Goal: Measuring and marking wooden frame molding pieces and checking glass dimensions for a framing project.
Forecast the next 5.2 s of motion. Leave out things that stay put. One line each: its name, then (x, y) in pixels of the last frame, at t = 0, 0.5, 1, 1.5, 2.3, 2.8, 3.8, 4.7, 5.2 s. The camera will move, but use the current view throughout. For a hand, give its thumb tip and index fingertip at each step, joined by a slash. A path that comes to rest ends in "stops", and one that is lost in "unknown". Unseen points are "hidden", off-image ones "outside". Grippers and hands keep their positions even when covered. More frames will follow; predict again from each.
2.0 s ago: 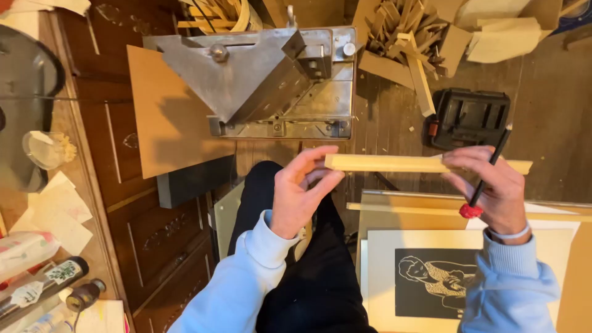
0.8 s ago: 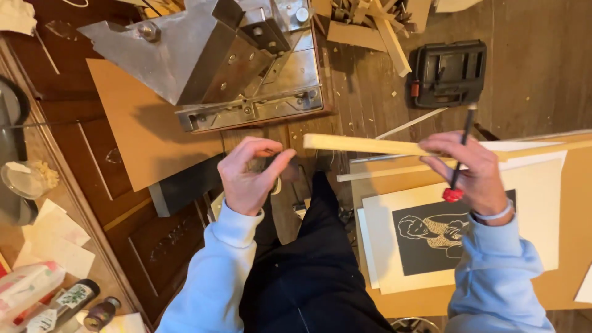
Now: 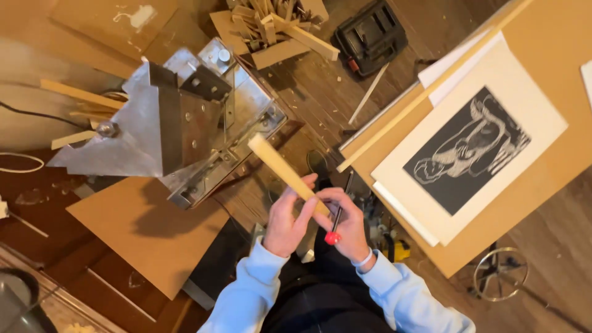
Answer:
short wooden molding piece: (291, 180) (260, 219) (323, 221) (451, 280) outside outside outside outside outside
black pencil with red topper: (340, 208) (327, 261) outside outside outside outside outside outside outside
left hand: (313, 199)/(310, 177) (265, 236)/(265, 229) (320, 237)/(322, 232) (438, 292)/(437, 294) outside outside outside outside outside
right hand: (315, 210)/(319, 192) (310, 255)/(308, 252) outside outside outside outside outside outside outside

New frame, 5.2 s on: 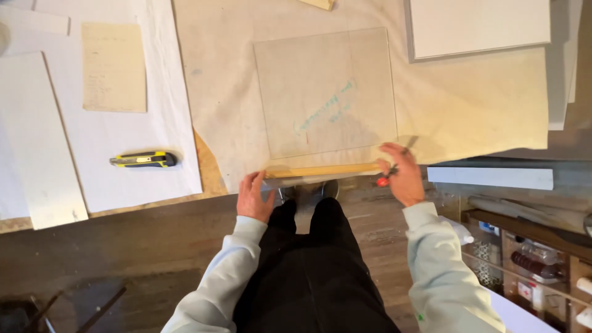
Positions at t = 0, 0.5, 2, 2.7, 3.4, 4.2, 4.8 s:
short wooden molding piece: (326, 170) (341, 162) (328, 170) (329, 163) (333, 162) stops
black pencil with red topper: (396, 164) (405, 141) (419, 142) stops
left hand: (272, 192)/(263, 170) (292, 160)/(269, 142) (305, 170)/(303, 178) (304, 164)/(304, 159) (304, 163)/(307, 159) (305, 160)/(307, 157) (308, 161)/(310, 156)
right hand: (377, 163)/(380, 147) (386, 147)/(396, 128) (405, 135)/(402, 125) (404, 136)/(401, 125) (406, 133)/(402, 122) stops

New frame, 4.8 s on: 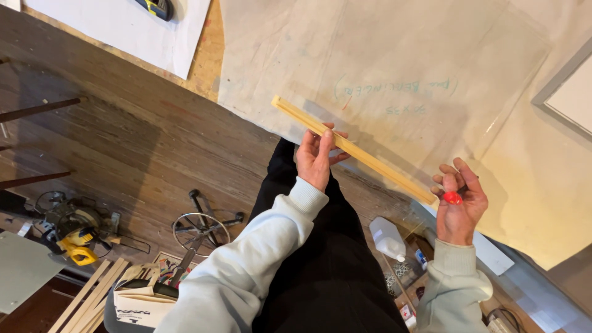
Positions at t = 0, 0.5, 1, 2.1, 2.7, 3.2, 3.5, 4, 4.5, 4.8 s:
short wooden molding piece: (354, 151) (355, 145) (358, 144) (363, 144) (366, 144) (365, 145) (359, 142) (362, 142) (371, 141) (372, 140)
black pencil with red topper: (453, 192) (452, 193) (455, 189) (454, 193) (462, 192) (462, 193) (457, 188) (467, 202) (456, 197) (462, 198)
left hand: (326, 133)/(331, 127) (333, 131)/(336, 123) (335, 129)/(338, 123) (337, 123)/(338, 118) (337, 122)/(336, 116) (337, 122)/(336, 117) (337, 124)/(338, 117) (330, 122)/(330, 112) stops
right hand: (448, 177)/(458, 161) (447, 176)/(458, 162) (444, 176)/(457, 161) (445, 178)/(458, 161) (449, 180)/(462, 164) (449, 181)/(463, 166) (443, 178)/(458, 164) (461, 189)/(466, 176) (443, 186)/(448, 174) (448, 185)/(452, 174)

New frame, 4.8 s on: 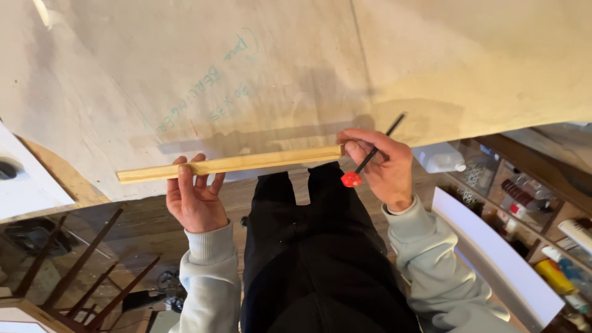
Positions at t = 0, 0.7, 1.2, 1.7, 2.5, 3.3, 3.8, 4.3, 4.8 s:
short wooden molding piece: (231, 164) (248, 191) (193, 293) outside outside outside outside outside outside
black pencil with red topper: (374, 152) (355, 129) (378, 108) hidden hidden hidden outside outside outside
left hand: (181, 170)/(182, 158) (212, 199)/(217, 189) (164, 308)/(165, 292) outside outside outside outside outside outside
right hand: (349, 147)/(345, 132) (328, 127)/(333, 105) (341, 105)/(354, 100) (102, 168)/(92, 155) unknown

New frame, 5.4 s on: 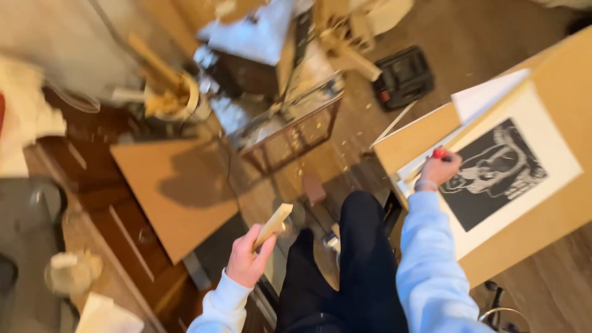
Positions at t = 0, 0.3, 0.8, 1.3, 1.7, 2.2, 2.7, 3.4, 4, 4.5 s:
short wooden molding piece: (268, 229) (304, 234) (315, 228) (208, 248) (168, 272) (397, 174) (379, 116) (447, 154) (511, 80) outside
long wooden molding strip: (481, 116) (568, 126) (474, 87) (355, 189) (370, 160) (427, 141) (389, 47) (374, 18) (348, 63) (338, 65)
black pencil with red topper: (445, 157) (516, 254) outside outside (569, 161) (573, 107) (470, 171) (493, 189) (560, 150) outside
left hand: (274, 236)/(272, 231) (309, 247)/(310, 231) (338, 230)/(344, 208) (214, 212)/(191, 181) (204, 241)/(206, 237) (409, 191)/(400, 173) (414, 114)/(400, 88) (450, 78)/(441, 23) (409, 111)/(412, 72) (385, 112)/(399, 104)
right hand: (438, 149)/(444, 150) (505, 237)/(513, 245) outside unknown

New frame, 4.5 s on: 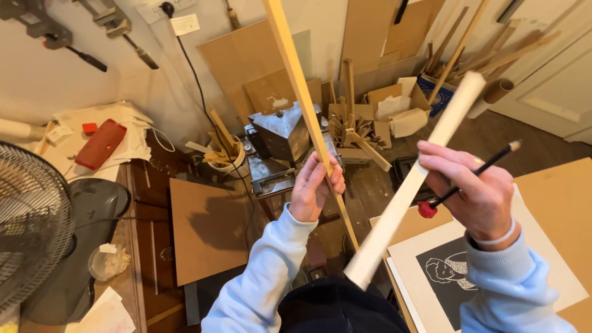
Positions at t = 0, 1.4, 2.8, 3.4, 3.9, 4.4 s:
short wooden molding piece: (416, 178) (364, 164) (355, 153) (337, 162) (317, 175) (315, 177)
long wooden molding strip: (320, 143) (345, 162) (342, 180) (337, 193) (315, 197) (309, 196)
black pencil with red topper: (470, 178) (379, 189) (389, 214) (379, 221) (367, 237) (365, 233)
left hand: (322, 165)/(332, 163) (338, 160)/(357, 158) (340, 179)/(355, 170) (315, 173)/(323, 150) (266, 147)/(283, 136) (263, 158)/(274, 143)
right hand: (428, 168)/(425, 158) (376, 188)/(383, 184) (364, 205)/(372, 184) (356, 215)/(365, 191) (344, 231)/(351, 209) (343, 231)/(350, 210)

